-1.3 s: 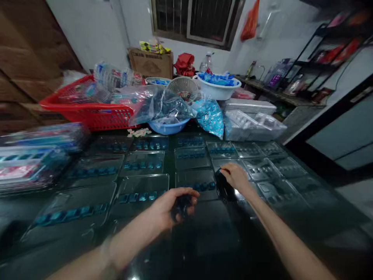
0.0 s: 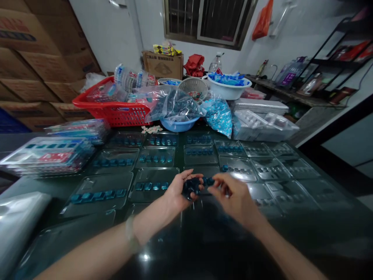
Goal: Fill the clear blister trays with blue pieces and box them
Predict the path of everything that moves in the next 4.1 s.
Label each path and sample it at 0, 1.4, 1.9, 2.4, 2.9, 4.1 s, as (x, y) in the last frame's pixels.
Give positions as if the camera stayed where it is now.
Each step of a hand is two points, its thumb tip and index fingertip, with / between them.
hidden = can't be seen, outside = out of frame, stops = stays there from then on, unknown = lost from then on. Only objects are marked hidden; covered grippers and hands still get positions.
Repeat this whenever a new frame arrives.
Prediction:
handful of blue pieces: (191, 187) (204, 200) (205, 201) (206, 201) (201, 192) (202, 200)
blue plastic piece: (210, 182) (216, 194) (215, 192) (219, 192) (234, 167) (233, 169)
left hand: (194, 171)/(201, 175) (217, 189)/(214, 192) (214, 187)/(212, 194) (217, 186)/(214, 187) (209, 180)/(209, 183) (209, 179)/(212, 189)
right hand: (213, 187)/(213, 179) (217, 198)/(216, 195) (219, 195)/(221, 189) (222, 198)/(220, 195) (237, 166)/(234, 165) (216, 201)/(210, 199)

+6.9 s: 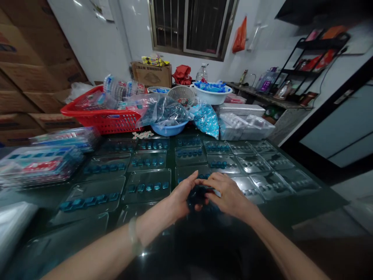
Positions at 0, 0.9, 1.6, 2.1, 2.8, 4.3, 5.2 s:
handful of blue pieces: (198, 195) (202, 201) (201, 204) (198, 204) (200, 194) (199, 197) (201, 191)
blue plastic piece: hidden (213, 189) (214, 189) (211, 191) (235, 163) (230, 162) (230, 162)
left hand: (199, 171)/(208, 183) (211, 187)/(214, 193) (213, 188)/(211, 192) (209, 187)/(210, 193) (208, 181)/(211, 186) (205, 177)/(212, 187) (214, 186)/(212, 188)
right hand: (207, 195)/(199, 188) (217, 188)/(216, 189) (215, 186)/(213, 190) (217, 191)/(214, 188) (238, 164)/(236, 161) (210, 195)/(206, 192) (212, 193)/(218, 189)

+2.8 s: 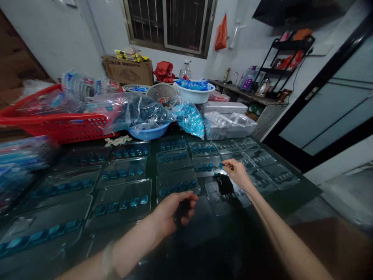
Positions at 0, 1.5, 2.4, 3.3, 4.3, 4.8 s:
handful of blue pieces: (183, 209) (181, 214) (182, 209) (184, 203) (187, 202) (187, 200)
left hand: (192, 192)/(195, 198) (187, 189)/(196, 200) (197, 201)/(195, 203) (199, 195)/(196, 203) stops
right hand: (224, 167)/(222, 164) (194, 209)/(189, 207) (195, 209)/(202, 202) (201, 205)/(200, 199) (203, 206)/(204, 204) (202, 203)/(204, 205)

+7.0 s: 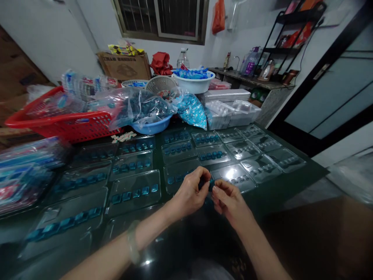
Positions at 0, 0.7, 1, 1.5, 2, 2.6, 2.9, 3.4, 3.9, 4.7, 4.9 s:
handful of blue pieces: (202, 184) (196, 203) (198, 205) (199, 198) (202, 195) (184, 188) (185, 186) (176, 181) (181, 195) (179, 233) (181, 242)
blue plastic piece: (212, 185) (212, 191) (212, 192) (212, 187) (215, 183) (225, 151) (224, 152) (223, 156) stops
left hand: (210, 181)/(213, 180) (211, 186)/(209, 189) (212, 190)/(210, 196) (210, 182)/(211, 186) (213, 177)/(215, 184) (192, 173)/(196, 177) (191, 170)/(196, 175) (174, 164)/(184, 166) (177, 175)/(186, 179) (201, 228)/(199, 225) (202, 241)/(202, 233)
right hand: (215, 186)/(213, 188) (216, 188)/(214, 193) (215, 191)/(216, 198) (218, 194)/(214, 185) (221, 187)/(219, 182) (227, 151)/(224, 150) (225, 152)/(224, 154) (187, 191)/(179, 179) (183, 213)/(178, 206) (208, 233)/(199, 225) (208, 235)/(199, 230)

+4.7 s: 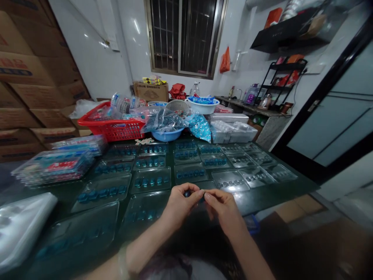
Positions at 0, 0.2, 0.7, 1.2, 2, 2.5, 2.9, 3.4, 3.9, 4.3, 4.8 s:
handful of blue pieces: (188, 194) (188, 201) (190, 199) (188, 200) (186, 202) (188, 199) (190, 198) (194, 205) (199, 203) (206, 202) (197, 200)
blue plastic piece: (203, 194) (203, 199) (196, 200) (200, 219) (220, 183) (220, 187) (221, 183) stops
blue plastic piece: hidden hidden hidden hidden hidden hidden hidden (206, 197) (207, 197) (217, 194) (229, 182)
left hand: (203, 190)/(201, 193) (203, 200)/(203, 198) (196, 199)/(201, 194) (205, 217)/(203, 220) (192, 190)/(197, 191) (190, 184)/(197, 188) (188, 182)/(197, 186) (201, 192)/(204, 192) (206, 190)/(205, 196) (214, 189)/(215, 194) (204, 190)/(207, 191)
right hand: (207, 195)/(201, 194) (206, 199)/(201, 200) (202, 203)/(197, 205) (204, 226)/(200, 216) (223, 182)/(222, 182) (220, 182)/(222, 186) (205, 198)/(199, 190) (209, 198)/(207, 197) (212, 199)/(209, 192) (223, 197)/(220, 192) (231, 182)/(230, 181)

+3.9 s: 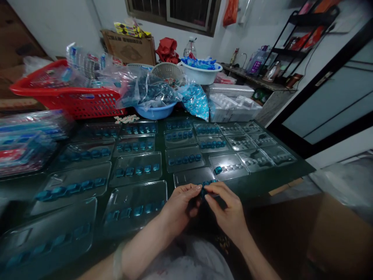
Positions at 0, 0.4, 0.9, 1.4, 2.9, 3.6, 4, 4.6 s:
handful of blue pieces: (194, 203) (203, 200) (192, 197) (191, 193) hidden hidden (207, 202) (199, 194)
blue plastic piece: (203, 192) (215, 187) (227, 167) stops
blue plastic piece: hidden hidden hidden hidden (213, 192) (220, 196) (236, 167) (232, 166)
left hand: (203, 187)/(202, 193) (213, 184)/(214, 189) (201, 185)/(204, 184) (196, 180)/(202, 181) (213, 191)/(212, 194) (223, 195)/(221, 200) (218, 187)/(223, 194) (206, 176)/(213, 182)
right hand: (210, 197)/(206, 188) (223, 192)/(219, 185) (229, 169)/(228, 167) (227, 168)/(229, 164) (217, 195)/(209, 190) (225, 202)/(220, 195) (239, 169)/(237, 166) (231, 166)/(228, 166)

